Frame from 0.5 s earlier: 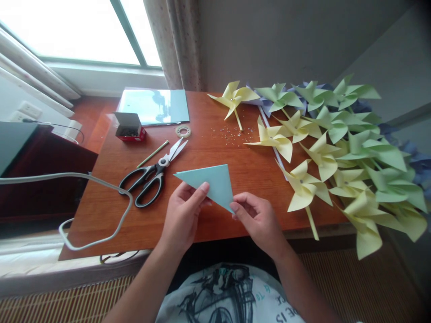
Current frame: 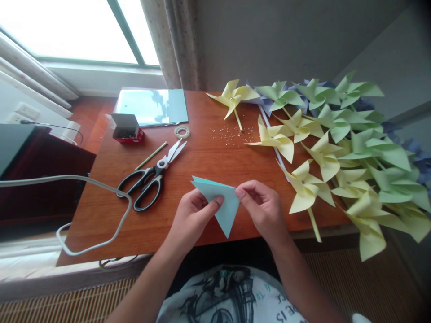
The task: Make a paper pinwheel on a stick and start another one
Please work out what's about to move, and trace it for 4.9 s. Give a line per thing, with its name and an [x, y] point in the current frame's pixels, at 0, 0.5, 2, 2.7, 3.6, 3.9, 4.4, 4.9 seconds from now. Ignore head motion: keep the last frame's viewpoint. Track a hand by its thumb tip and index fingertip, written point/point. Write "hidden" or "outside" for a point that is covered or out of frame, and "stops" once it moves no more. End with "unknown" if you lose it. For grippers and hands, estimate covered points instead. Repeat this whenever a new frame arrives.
light blue square of paper: [221, 200] [200, 204] [183, 191] [211, 130] [202, 134] stops
scissors with black and white handles: [155, 170] [155, 170] [233, 183] [248, 157] [235, 156] stops
left hand: [227, 198]/[226, 198] [204, 201]/[202, 197] [185, 188]/[183, 188] [217, 128]/[214, 134] [208, 131]/[207, 131] stops
right hand: [237, 190]/[236, 197] [220, 186]/[213, 194] [236, 205]/[237, 198] [241, 167]/[243, 175] [230, 171]/[238, 168] stops

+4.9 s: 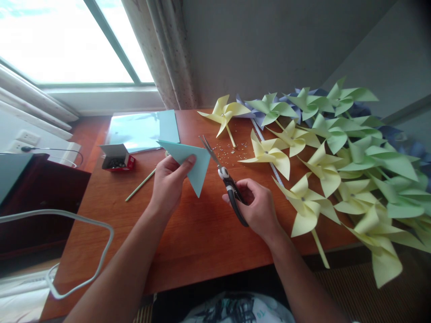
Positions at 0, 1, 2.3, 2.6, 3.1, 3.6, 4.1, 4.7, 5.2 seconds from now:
light blue square of paper: [190, 161] [191, 163] [129, 200] [143, 229] [121, 241] [145, 222] [205, 205] [206, 211] [203, 212]
scissors with black and white handles: [228, 180] [228, 180] [208, 191] [194, 203] [164, 189] [161, 183] [153, 211] stops
left hand: [195, 158]/[195, 157] [197, 160]/[196, 159] [141, 192]/[134, 191] [148, 223]/[145, 221] [132, 235]/[127, 233] [148, 223]/[147, 224] [211, 217]/[209, 220] [216, 222]/[214, 221] [214, 229]/[216, 207]
right hand: [223, 198]/[232, 193] [223, 198]/[232, 195] [218, 212]/[218, 203] [204, 222]/[200, 211] [167, 244]/[167, 239] [159, 245]/[157, 245] [217, 222]/[217, 192] [215, 228]/[218, 192] [214, 232]/[220, 191]

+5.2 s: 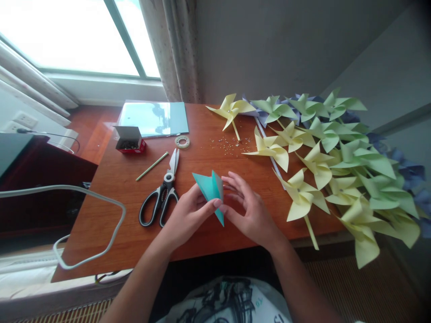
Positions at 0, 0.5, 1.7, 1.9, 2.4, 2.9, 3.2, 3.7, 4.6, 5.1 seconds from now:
light blue square of paper: [212, 189] [228, 193] [226, 197] [222, 194] [227, 189] [191, 162] [171, 150] [188, 148] [181, 130] [178, 134]
scissors with black and white handles: [166, 186] [166, 186] [166, 186] [166, 186] [166, 186] [188, 192] [200, 196] [219, 202] [253, 186] [240, 206]
left hand: [222, 203]/[223, 187] [218, 207]/[220, 180] [210, 215]/[212, 196] [204, 203]/[206, 191] [219, 214]/[220, 203] [191, 193]/[189, 195] [177, 178]/[175, 191] [198, 175]/[195, 176] [192, 153]/[191, 158] [190, 155]/[190, 158]
right hand: [221, 207]/[228, 173] [240, 202]/[243, 168] [246, 183]/[245, 174] [243, 183]/[241, 174] [247, 176]/[245, 169] [222, 191]/[216, 192] [174, 228]/[167, 228] [226, 214]/[230, 203] [245, 207]/[241, 209] [242, 222]/[243, 222]

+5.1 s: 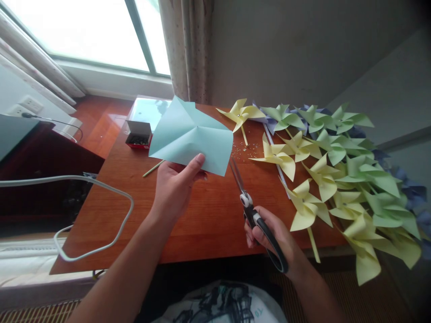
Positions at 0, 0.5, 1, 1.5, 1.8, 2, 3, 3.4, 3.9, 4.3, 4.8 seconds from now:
light blue square of paper: [195, 135] [201, 140] [204, 145] stops
scissors with black and white handles: [251, 212] [245, 214] [241, 211] stops
left hand: [205, 156]/[204, 159] [213, 163]/[211, 166] [217, 166]/[214, 172] stops
right hand: [252, 228]/[249, 228] [246, 233]/[245, 230] [244, 229]/[243, 226] stops

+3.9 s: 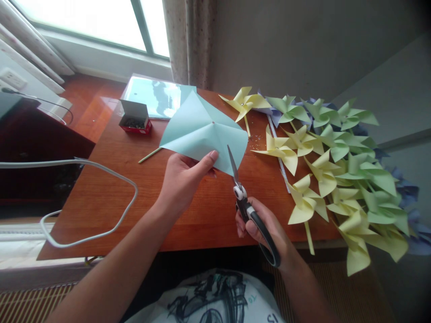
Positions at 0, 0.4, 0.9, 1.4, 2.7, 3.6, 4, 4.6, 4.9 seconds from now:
light blue square of paper: [207, 130] [207, 130] [207, 130] [207, 131] [207, 130] [209, 131] [211, 134] [219, 140] [218, 137]

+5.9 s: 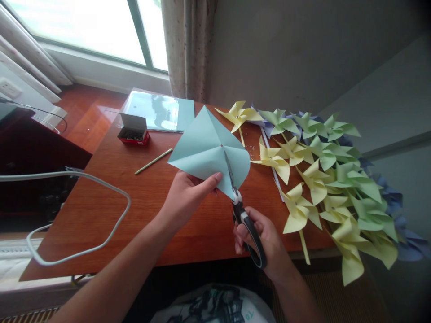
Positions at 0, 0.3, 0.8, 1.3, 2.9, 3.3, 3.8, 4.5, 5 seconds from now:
light blue square of paper: [214, 150] [215, 151] [217, 152] [218, 153] [245, 166] [244, 158] [218, 149] [197, 141] [209, 145]
scissors with black and white handles: [239, 205] [239, 206] [238, 209] [239, 208] [298, 175] [287, 174] [263, 193] [246, 223] [243, 216]
left hand: [225, 176]/[220, 180] [225, 176]/[220, 176] [221, 173]/[219, 175] [222, 175]/[219, 179] [204, 164]/[215, 167] [244, 199]/[246, 191] [225, 176]/[222, 182] [210, 166]/[209, 171] [218, 172]/[216, 177]
right hand: [236, 227]/[240, 229] [235, 229]/[239, 229] [234, 231]/[237, 231] [235, 227]/[237, 231] [264, 189]/[271, 185] [254, 180]/[265, 181] [253, 213]/[252, 212] [245, 244]/[245, 240] [243, 235]/[241, 233]

